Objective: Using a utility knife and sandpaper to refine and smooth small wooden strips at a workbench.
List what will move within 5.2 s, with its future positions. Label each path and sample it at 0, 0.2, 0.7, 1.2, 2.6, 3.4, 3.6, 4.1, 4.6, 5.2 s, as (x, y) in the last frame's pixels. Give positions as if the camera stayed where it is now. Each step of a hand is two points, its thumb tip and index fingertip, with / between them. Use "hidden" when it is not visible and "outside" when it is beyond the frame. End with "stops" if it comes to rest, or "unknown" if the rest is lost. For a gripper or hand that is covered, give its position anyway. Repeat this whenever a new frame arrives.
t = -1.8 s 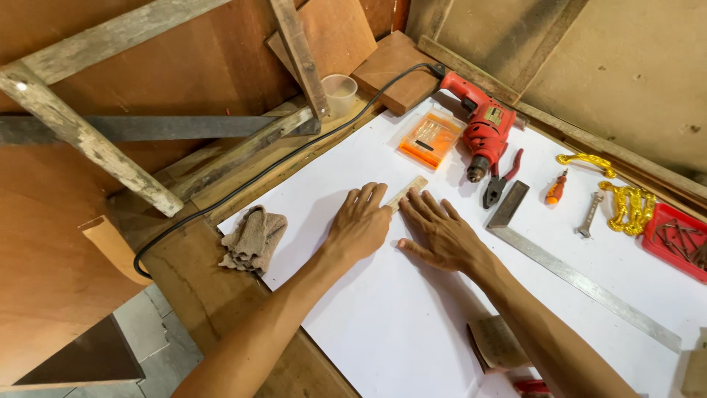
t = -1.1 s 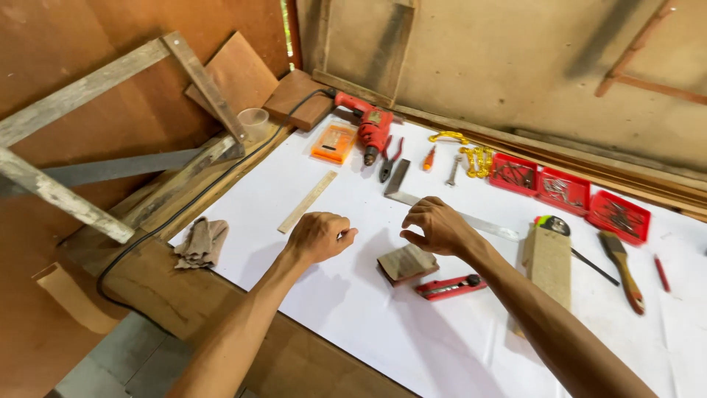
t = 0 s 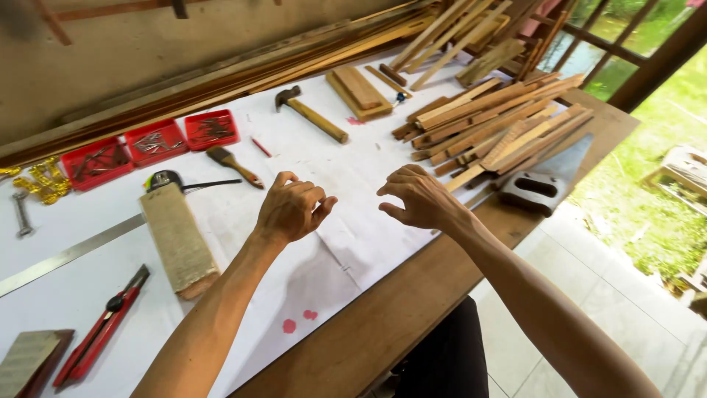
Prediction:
grainy light-brown wooden strip: (503, 144) (503, 144) (503, 144) (503, 144) (485, 99) (307, 152) (230, 181) (96, 218) (118, 260) (158, 255)
left hand: (334, 197)/(317, 206) (401, 202)/(388, 202) (477, 185)/(468, 172) (507, 131)/(499, 125) (501, 85)/(501, 88) (314, 153)/(319, 155) (222, 191)/(238, 191) (75, 237)/(99, 224) (105, 262)/(119, 264) (144, 253)/(142, 250)
right hand: (382, 208)/(381, 195) (447, 205)/(447, 190) (548, 163)/(546, 154) (535, 122)/(534, 113) (535, 95)/(534, 72) (358, 135)/(342, 108) (278, 157)/(255, 131) (128, 201)/(106, 179) (166, 215)/(134, 202) (149, 244)/(134, 223)

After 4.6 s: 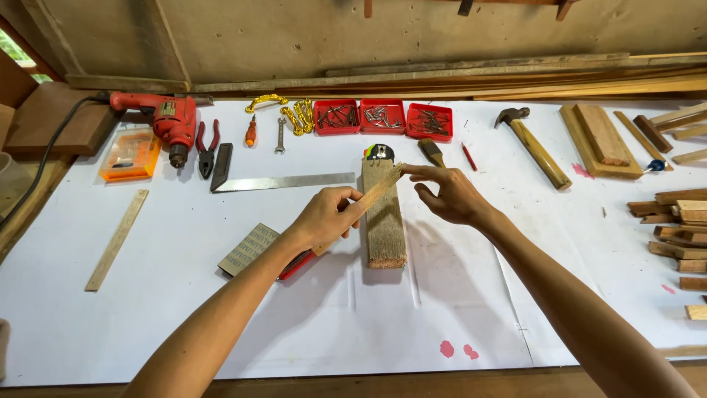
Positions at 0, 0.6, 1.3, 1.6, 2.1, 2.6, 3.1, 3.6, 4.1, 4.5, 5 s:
grainy light-brown wooden strip: (361, 206) (380, 214) (379, 209) stops
red utility knife: (297, 263) (297, 263) (297, 263) (297, 263) (297, 263) (297, 263) (294, 254) (330, 222) (351, 244) (346, 237) (347, 236)
left hand: (365, 206)/(365, 211) (379, 210)/(373, 205) (380, 204)/(370, 195) (381, 209)/(366, 193) (364, 231)/(363, 203) (287, 259)/(280, 242) (281, 264)/(271, 250) (322, 232)/(324, 190) (366, 257)/(353, 242) (360, 245)/(347, 237) (366, 237)/(348, 237)
right hand: (419, 189)/(401, 165) (386, 204)/(381, 181) (386, 205)/(381, 182) (384, 206)/(380, 182) (377, 212)/(377, 187) (306, 256)/(293, 234) (310, 253)/(297, 246) (331, 240)/(325, 222) (384, 259)/(372, 223) (389, 259)/(379, 228) (389, 260)/(380, 227)

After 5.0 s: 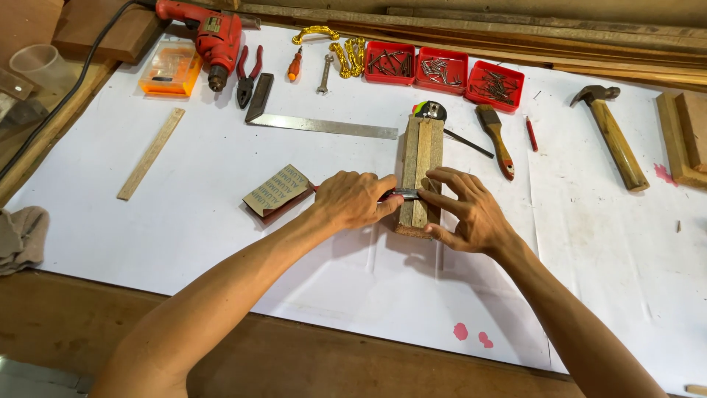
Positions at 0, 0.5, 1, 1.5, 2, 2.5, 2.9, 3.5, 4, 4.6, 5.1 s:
grainy light-brown wooden strip: (422, 171) (420, 161) (423, 159) (424, 164) (423, 170) (423, 170) (422, 162) (423, 147) (420, 147) (424, 143) (426, 139)
red utility knife: (381, 193) (383, 147) (390, 114) (393, 124) (377, 205) (378, 203) (379, 173) (380, 133) (381, 126) (386, 125) (399, 95)
left hand: (402, 200)/(383, 195) (403, 159)/(385, 158) (411, 129)/(394, 128) (412, 135)/(396, 135) (396, 209)/(376, 205) (401, 209)/(376, 208) (399, 181)/(377, 182) (399, 149)/(381, 152) (399, 142)/(380, 146) (402, 139)/(385, 142) (416, 107)/(396, 114)
right hand: (424, 230)/(421, 192) (421, 188)/(422, 156) (420, 180)/(428, 125) (421, 174)/(430, 134) (415, 253)/(418, 206) (412, 254)/(420, 201) (411, 226)/(419, 174) (411, 192)/(418, 142) (410, 195)/(437, 121) (414, 187)/(434, 137) (415, 184)/(435, 134)

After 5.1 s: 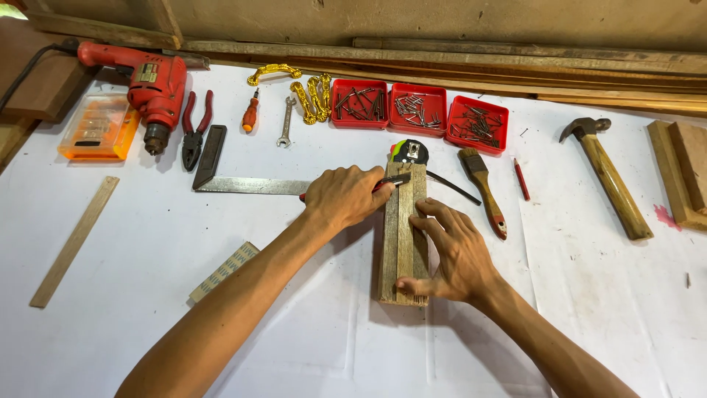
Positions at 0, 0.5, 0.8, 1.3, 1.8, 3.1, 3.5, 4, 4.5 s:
red utility knife: (370, 187) (367, 206) (364, 185) (368, 214) (376, 177) (366, 203) (367, 171) (362, 206) (364, 171)
left hand: (392, 187)/(370, 191) (392, 210)/(373, 207) (387, 186)/(365, 186) (389, 219)/(370, 213) (401, 179)/(381, 174) (385, 207)/(367, 200) (389, 173)/(367, 173) (383, 211)/(363, 205) (388, 174)/(367, 171)

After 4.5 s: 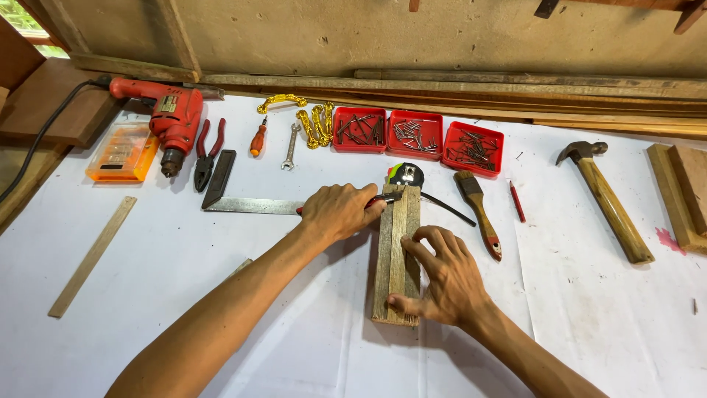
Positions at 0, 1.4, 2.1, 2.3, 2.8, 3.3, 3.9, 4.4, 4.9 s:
grainy light-brown wooden strip: (398, 252) (392, 256) (394, 255) (393, 258) (388, 265) (399, 274) (403, 272) (393, 273) (394, 258)
red utility knife: (363, 202) (359, 250) (365, 251) (361, 256) (350, 285) (359, 305) (363, 303) (362, 284) (368, 247)
left hand: (385, 205)/(366, 202) (376, 259)/(358, 249) (383, 275)/(378, 234) (384, 272)/(374, 238) (370, 301)/(367, 275) (388, 320)/(380, 291) (389, 317)/(388, 292) (382, 296)/(356, 283) (388, 257)/(364, 248)
right hand: (387, 303)/(407, 243) (385, 308)/(409, 236) (393, 305)/(415, 245) (394, 306)/(414, 251) (386, 334)/(392, 293) (401, 340)/(406, 305) (409, 339)/(410, 303) (397, 343)/(401, 299) (406, 296)/(404, 258)

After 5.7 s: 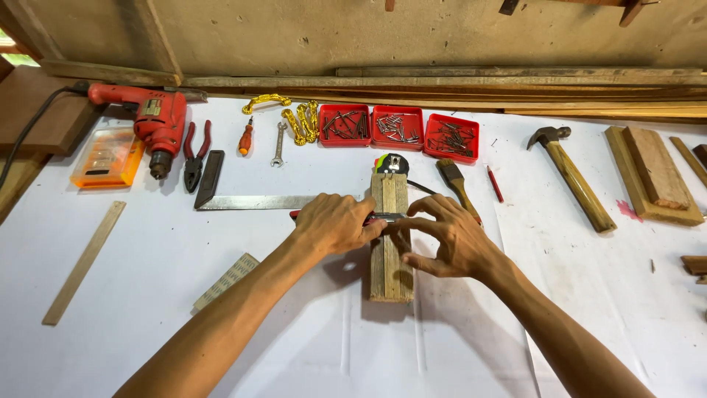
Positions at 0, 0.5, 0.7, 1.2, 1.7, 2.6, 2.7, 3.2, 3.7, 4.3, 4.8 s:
grainy light-brown wooden strip: (391, 234) (393, 239) (395, 238) (392, 227) (390, 226) (387, 216) (386, 219) (387, 221) (387, 221) (386, 212) (386, 207)
red utility knife: (365, 218) (363, 269) (363, 266) (362, 249) (362, 230) (360, 169) (361, 167) (355, 232) (356, 246) (356, 243) (355, 236)
left hand: (382, 223)/(362, 215) (382, 276)/(357, 269) (383, 273)/(358, 264) (382, 257)/(358, 253) (382, 236)/(358, 231) (378, 172)/(365, 166) (378, 171)/(363, 165) (375, 239)/(351, 234) (377, 255)/(353, 250) (376, 253)/(352, 248) (377, 245)/(354, 241)
right hand: (404, 261)/(396, 226) (409, 320)/(397, 281) (407, 317)/(398, 277) (404, 305)/(399, 260) (403, 280)/(399, 239) (394, 207)/(394, 173) (394, 205)/(394, 171) (395, 283)/(392, 239) (397, 296)/(395, 257) (396, 292)/(393, 254) (395, 283)/(394, 245)

